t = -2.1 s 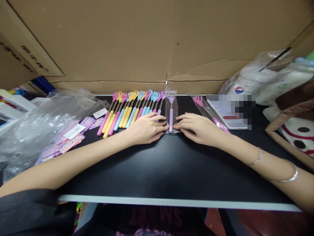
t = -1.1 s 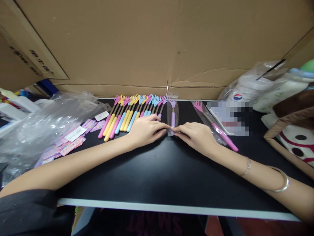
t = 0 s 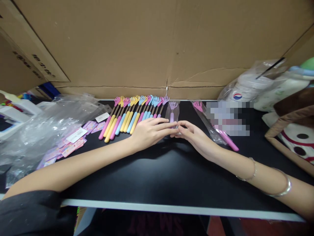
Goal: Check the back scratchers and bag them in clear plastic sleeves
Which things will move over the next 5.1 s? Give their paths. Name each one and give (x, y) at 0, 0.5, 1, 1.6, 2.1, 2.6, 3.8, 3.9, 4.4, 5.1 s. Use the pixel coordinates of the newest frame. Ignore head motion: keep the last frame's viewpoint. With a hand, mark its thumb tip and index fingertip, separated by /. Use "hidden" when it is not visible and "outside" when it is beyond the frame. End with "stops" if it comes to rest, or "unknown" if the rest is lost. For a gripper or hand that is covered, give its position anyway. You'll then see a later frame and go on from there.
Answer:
purple back scratcher in clear sleeve: (172, 116) (171, 115) (175, 115) (170, 107) (166, 112) (168, 113) (192, 122) (193, 121) (193, 121) (197, 122)
left hand: (168, 132)/(177, 130) (169, 130)/(173, 128) (166, 126)/(165, 129) (168, 132)/(163, 132) (169, 131)/(164, 132) (169, 132)/(165, 123) (196, 136)/(195, 132) (197, 136)/(195, 131) (201, 138)/(197, 125) (191, 141)/(200, 125)
right hand: (177, 127)/(174, 125) (174, 130)/(175, 125) (175, 133)/(177, 126) (174, 135)/(175, 127) (173, 132)/(177, 123) (174, 133)/(179, 126) (200, 134)/(200, 133) (202, 132)/(202, 133) (204, 133)/(202, 131) (205, 133)/(202, 128)

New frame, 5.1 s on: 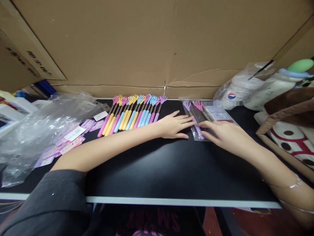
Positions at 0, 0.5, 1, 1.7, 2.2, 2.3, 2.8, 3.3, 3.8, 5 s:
clear plastic sleeve: hidden hidden hidden hidden hidden hidden hidden (48, 121) (61, 106) (152, 130)
left hand: (188, 138)/(196, 123) (157, 130)/(161, 120) (157, 130)/(160, 120) (160, 137)/(162, 124) (153, 131)/(157, 120) (147, 126)/(149, 118) (74, 142)/(79, 132) (63, 134)/(62, 126) (55, 105)/(56, 94) (154, 118)/(155, 117)
right hand: (201, 131)/(199, 126) (198, 126)/(195, 125) (167, 123)/(163, 117) (164, 128)/(161, 118) (164, 129)/(159, 119) (164, 129)/(158, 120) (164, 128)/(159, 119) (165, 127)/(160, 120) (166, 127)/(160, 121) (166, 126)/(161, 117)

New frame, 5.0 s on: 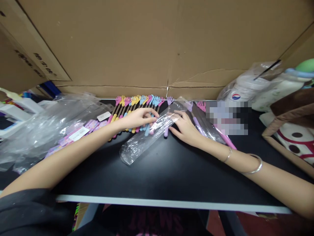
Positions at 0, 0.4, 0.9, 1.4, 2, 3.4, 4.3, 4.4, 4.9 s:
clear plastic sleeve: (155, 131) (156, 121) (157, 122) (156, 124) (156, 128) (149, 108) (144, 116) stops
left hand: (157, 119)/(158, 118) (152, 117)/(157, 115) (152, 114)/(155, 113) (157, 120)/(156, 118) (158, 125)/(159, 123) (163, 124)/(158, 122) (160, 123)/(162, 111) (161, 122)/(163, 110) (166, 122)/(165, 113)
right hand: (169, 127)/(164, 118) (174, 116)/(172, 109) (177, 112)/(172, 116) (177, 110)/(178, 117) (174, 115)/(172, 117) (176, 112)/(179, 114) (172, 115)/(170, 119) (174, 113)/(172, 121) (180, 107)/(172, 122)

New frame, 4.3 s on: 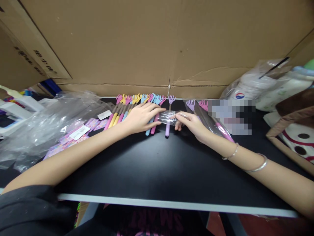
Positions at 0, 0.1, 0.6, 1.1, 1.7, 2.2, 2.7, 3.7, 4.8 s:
purple back scratcher: (169, 116) (169, 116) (169, 116) (169, 116) (169, 116) (176, 119) (178, 118) (180, 110) (192, 104)
left hand: (162, 122)/(164, 110) (163, 122)/(165, 109) (168, 121)/(167, 112) (160, 114)/(160, 108) (158, 113)/(158, 105) (158, 114)/(158, 106) (161, 119)/(162, 110) (160, 121)/(164, 107) (160, 120)/(162, 112)
right hand: (174, 114)/(172, 118) (176, 112)/(173, 120) (182, 106)/(174, 121) (173, 120)/(171, 122) (169, 130)/(168, 128) (177, 129)/(180, 128) (179, 127)/(177, 123) (181, 113)/(180, 108) (189, 106)/(190, 107)

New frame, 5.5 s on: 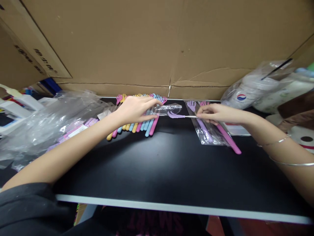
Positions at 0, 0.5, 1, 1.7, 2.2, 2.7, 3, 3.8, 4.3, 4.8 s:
purple back scratcher: (197, 117) (197, 118) (197, 119) (195, 120) (196, 119) (192, 121) (186, 122) (185, 120) (183, 121) (180, 120)
clear plastic sleeve: (143, 111) (143, 112) (143, 113) (144, 114) (144, 114) (145, 116) (147, 117) (146, 114) (148, 117) (147, 114)
left hand: (158, 115)/(158, 105) (158, 119)/(160, 108) (158, 119)/(160, 109) (159, 120)/(162, 110) (158, 121)/(161, 110) (159, 123)/(163, 113) (162, 125)/(166, 115) (156, 121)/(162, 109) (159, 122)/(164, 114) (156, 119)/(160, 111)
right hand: (195, 117)/(201, 121) (197, 120)/(202, 122) (196, 121)/(201, 123) (193, 122)/(200, 124) (195, 123)/(199, 124) (192, 123)/(196, 125) (186, 123)/(189, 125) (184, 122)/(187, 121) (183, 124)/(185, 122) (188, 127)/(187, 123)

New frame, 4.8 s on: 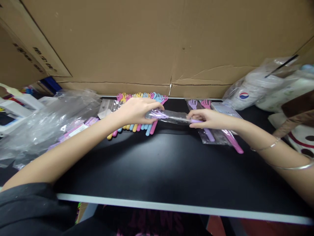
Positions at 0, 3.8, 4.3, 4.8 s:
purple back scratcher: (181, 119) (170, 122) stops
clear plastic sleeve: (147, 113) (162, 121) stops
right hand: (189, 127)/(188, 122) (183, 128)/(184, 127) stops

